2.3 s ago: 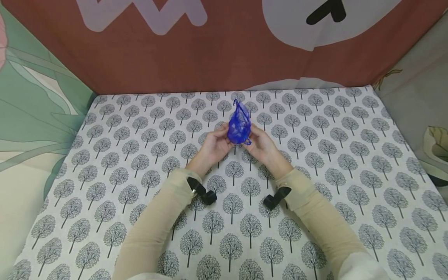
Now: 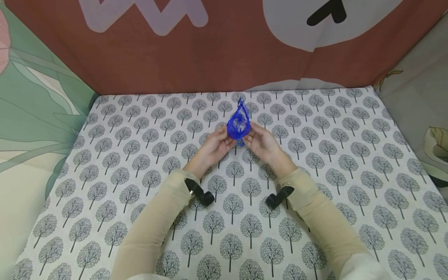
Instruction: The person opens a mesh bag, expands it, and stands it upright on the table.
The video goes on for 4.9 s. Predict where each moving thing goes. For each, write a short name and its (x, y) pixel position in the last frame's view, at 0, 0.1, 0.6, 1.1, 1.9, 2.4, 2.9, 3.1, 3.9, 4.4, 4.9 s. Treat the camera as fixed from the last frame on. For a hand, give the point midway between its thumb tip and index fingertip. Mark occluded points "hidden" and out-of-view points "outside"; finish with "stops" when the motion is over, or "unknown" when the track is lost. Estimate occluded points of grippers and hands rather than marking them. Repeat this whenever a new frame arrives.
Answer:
right hand: (249, 122) (248, 122) (249, 123) (252, 118) (257, 118) (258, 117) (254, 119) (251, 125) (258, 124) (259, 126) (257, 129)

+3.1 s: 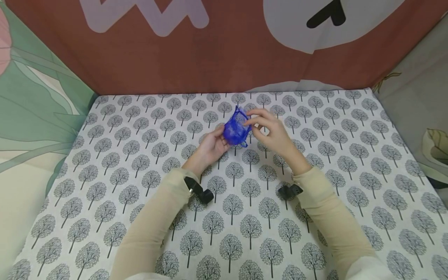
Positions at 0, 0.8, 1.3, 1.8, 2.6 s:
left hand: (229, 125) (231, 129) (233, 133) (233, 136) (235, 138)

